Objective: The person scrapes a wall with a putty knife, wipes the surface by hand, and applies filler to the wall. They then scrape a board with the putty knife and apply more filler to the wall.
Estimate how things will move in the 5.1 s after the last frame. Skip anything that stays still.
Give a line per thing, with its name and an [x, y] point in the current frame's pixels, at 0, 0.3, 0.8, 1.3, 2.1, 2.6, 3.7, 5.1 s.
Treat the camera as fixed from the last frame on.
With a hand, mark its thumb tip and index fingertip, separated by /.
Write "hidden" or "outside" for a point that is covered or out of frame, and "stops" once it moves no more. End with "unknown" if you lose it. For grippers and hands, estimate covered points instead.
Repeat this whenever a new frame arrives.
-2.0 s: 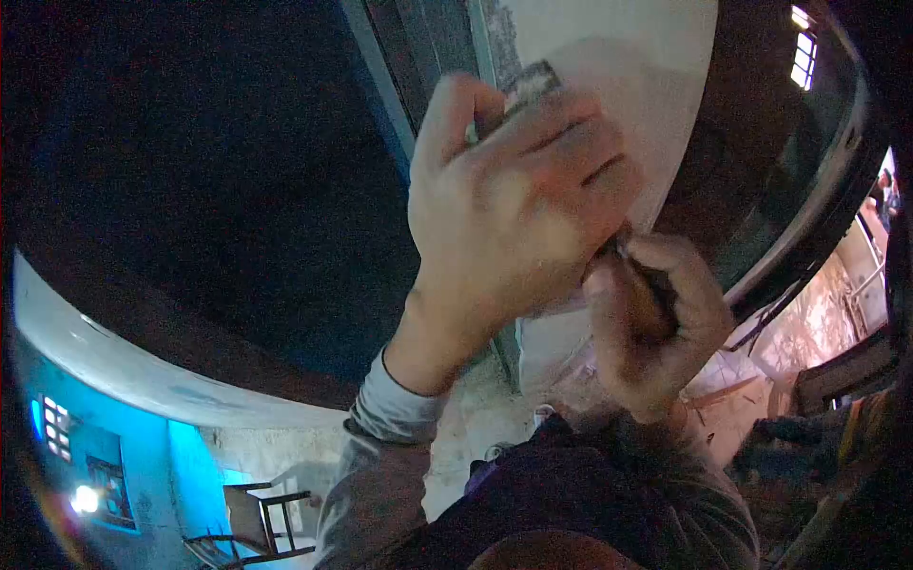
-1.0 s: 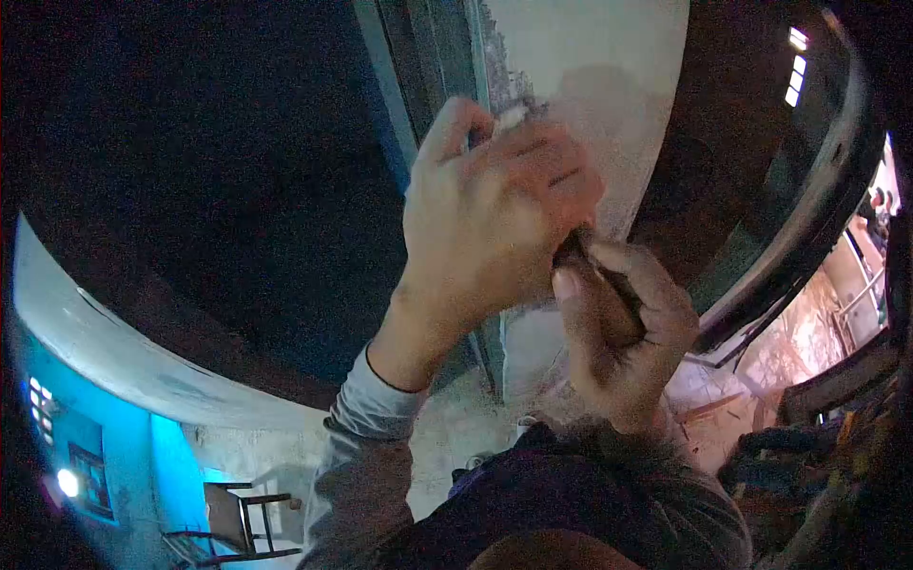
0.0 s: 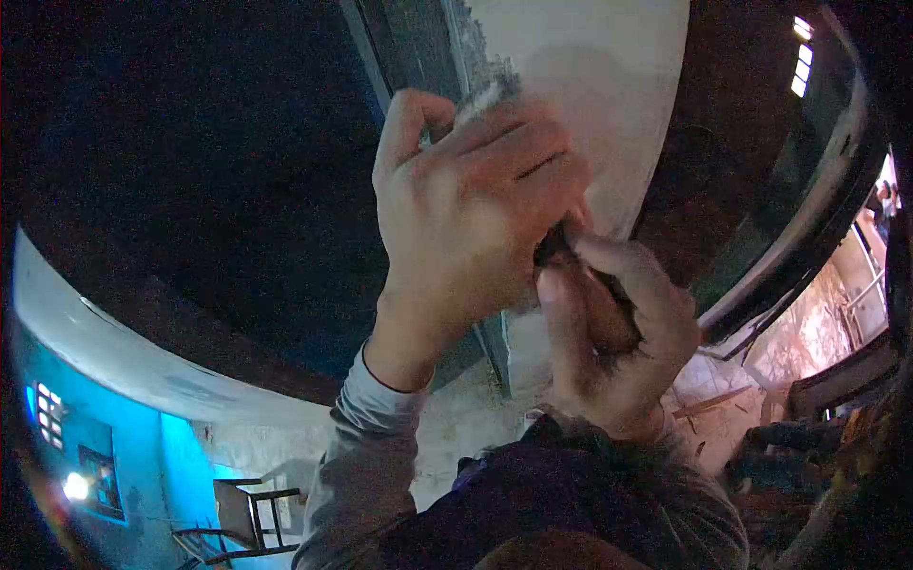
putty knife with wooden handle: [539, 221] [539, 226] [545, 174] [534, 115] [568, 214] [581, 264] [512, 201] [516, 213]
left hand: [569, 213]/[559, 194] [568, 203]/[556, 188] [573, 179]/[559, 160] [561, 130]/[545, 108] [450, 375]/[448, 343] [419, 500]/[413, 488] [577, 214]/[588, 197] [568, 222]/[558, 214]
right hand: [559, 276]/[579, 250] [555, 265]/[582, 240] [563, 253]/[590, 218] [555, 208]/[580, 174] [530, 460]/[538, 445] [583, 354]/[622, 249] [547, 280]/[559, 252] [537, 312]/[584, 289]

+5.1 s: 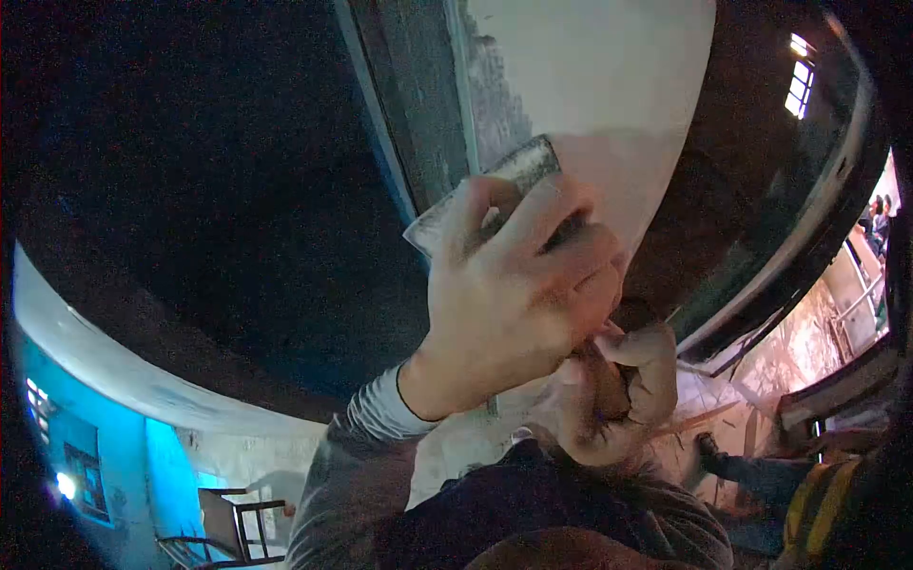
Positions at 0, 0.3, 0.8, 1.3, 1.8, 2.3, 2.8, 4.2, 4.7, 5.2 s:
putty knife with wooden handle: [545, 278] [545, 282] [538, 277] [536, 274] [536, 255] [530, 234] [539, 233] [532, 190] [548, 137] [534, 143]
left hand: [588, 286]/[581, 280] [586, 291]/[584, 272] [581, 286]/[565, 277] [586, 256]/[558, 266] [587, 269]/[557, 274] [574, 256]/[558, 249] [578, 256]/[558, 243] [585, 193]/[547, 171] [607, 153]/[561, 126] [589, 189]/[560, 174]
right hand: [561, 365]/[599, 345] [563, 357]/[596, 345] [564, 353]/[598, 331] [555, 342]/[591, 315] [558, 346]/[589, 311] [556, 339]/[589, 306] [571, 320]/[602, 286] [573, 252]/[599, 230] [604, 231]/[610, 229] [597, 272]/[603, 260]

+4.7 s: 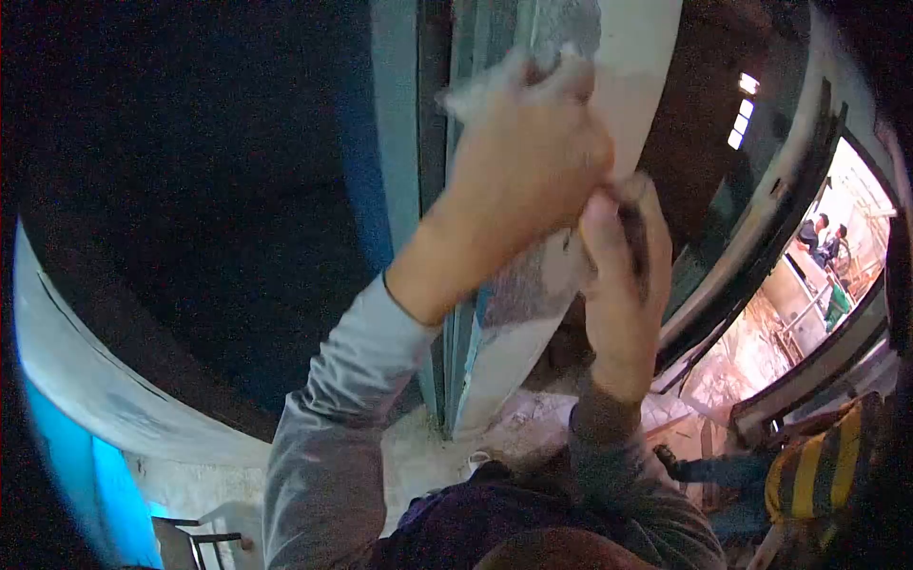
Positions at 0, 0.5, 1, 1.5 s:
putty knife with wooden handle: [568, 164] [561, 166] [545, 183] [541, 233]
left hand: [592, 175]/[568, 160] [582, 193]/[566, 186] [579, 184]/[563, 174] [554, 249]/[552, 237]
right hand: [602, 201]/[600, 206] [600, 219]/[597, 221] [602, 211]/[599, 216] [547, 295]/[569, 262]

